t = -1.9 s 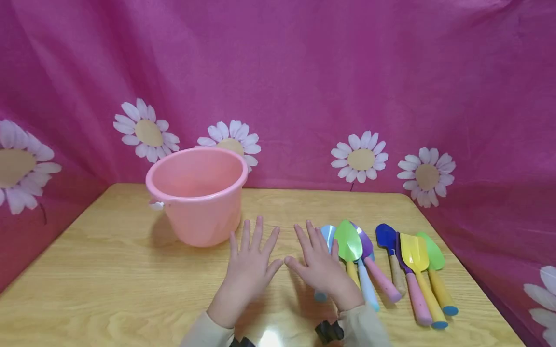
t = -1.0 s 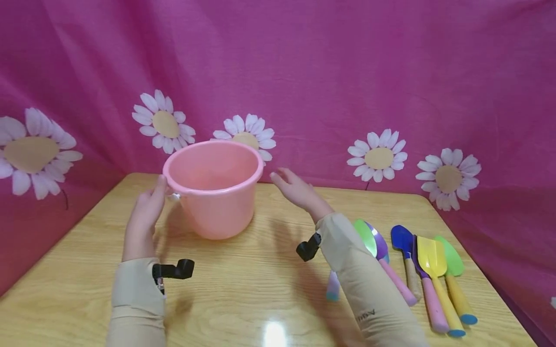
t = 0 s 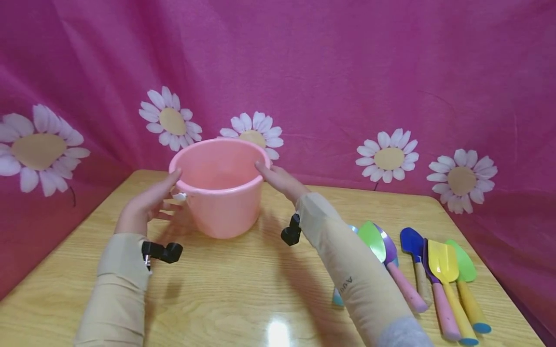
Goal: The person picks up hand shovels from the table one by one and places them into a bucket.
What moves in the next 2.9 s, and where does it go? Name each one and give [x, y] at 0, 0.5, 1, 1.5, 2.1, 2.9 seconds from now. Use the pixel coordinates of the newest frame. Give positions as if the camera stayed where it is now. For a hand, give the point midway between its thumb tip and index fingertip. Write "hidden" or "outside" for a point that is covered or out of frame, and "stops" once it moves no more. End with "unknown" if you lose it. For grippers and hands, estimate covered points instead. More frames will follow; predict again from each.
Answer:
pink plastic bucket: [222, 188] [233, 191] [251, 201] [258, 205] stops
left hand: [192, 176] [203, 184] [220, 195] [225, 197] stops
right hand: [262, 164] [274, 169] [295, 180] [310, 186] [324, 205] [354, 229]

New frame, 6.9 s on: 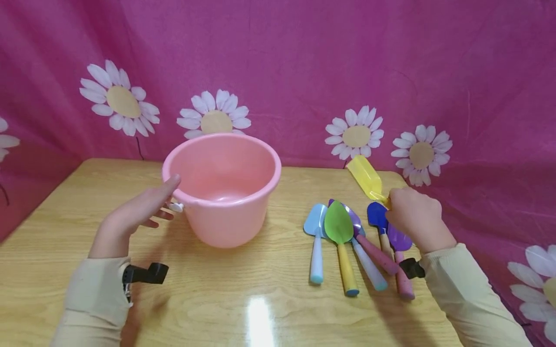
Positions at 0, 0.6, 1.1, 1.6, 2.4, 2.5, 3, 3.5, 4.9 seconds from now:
yellow square-bladed shovel: [382, 200] [357, 165] [316, 149] [260, 168] [260, 172] [261, 175] [262, 179] [262, 183] [209, 196]
right hand: [389, 211] [370, 173] [333, 155] [282, 165] [254, 176] [253, 176] [262, 177] [275, 173] [318, 188]

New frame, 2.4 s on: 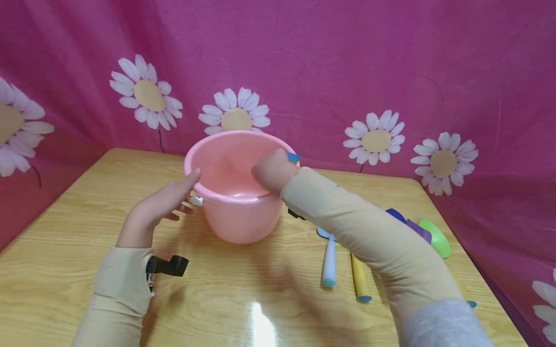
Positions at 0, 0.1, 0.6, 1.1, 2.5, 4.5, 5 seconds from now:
yellow square-bladed shovel: [280, 171] [280, 174] [281, 178] [281, 182] [229, 192] stops
purple square-bladed shovel with pink handle: [421, 234] [421, 234] [421, 234] [421, 234] [421, 234] hidden [421, 261]
right hand: [273, 175] [272, 175] [281, 176] [294, 173] [336, 191] unknown

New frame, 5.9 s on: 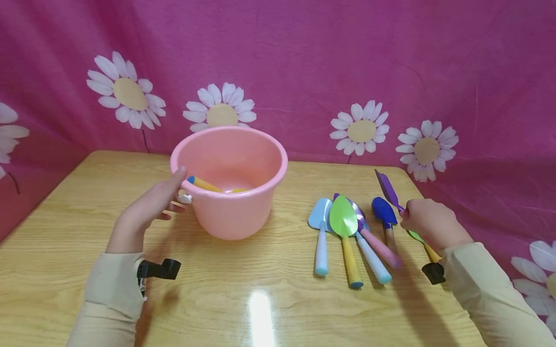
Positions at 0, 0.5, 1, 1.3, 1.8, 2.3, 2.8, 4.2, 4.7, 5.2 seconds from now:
purple square-bladed shovel with pink handle: [401, 209] [389, 183] [369, 166] [359, 155] [337, 145] [329, 141] [307, 145] [269, 176] stops
right hand: [404, 222] [396, 194] [379, 175] [371, 163] [350, 150] [343, 144] [328, 146] [285, 158] [302, 161] [328, 171]

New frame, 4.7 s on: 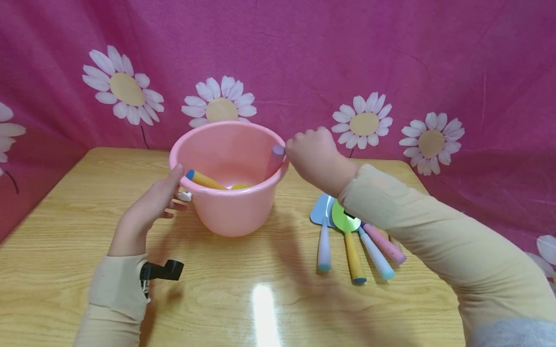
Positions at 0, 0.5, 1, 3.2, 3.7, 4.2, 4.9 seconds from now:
green pointed shovel with yellow handle: hidden hidden hidden hidden [434, 237] [428, 215] [419, 175]
right hand: [304, 157] [330, 167] [359, 182] unknown

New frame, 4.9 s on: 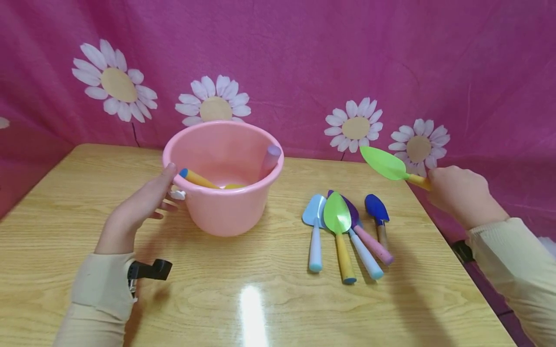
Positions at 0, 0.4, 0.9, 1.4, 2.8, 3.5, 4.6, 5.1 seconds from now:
green pointed shovel with yellow handle: [407, 177] [396, 161] [384, 151] [363, 145] [292, 154] [266, 165] [251, 181] [251, 181]
right hand: [428, 191] [419, 172] [408, 162] [390, 152] [326, 146] [297, 148] [314, 171] [328, 178]

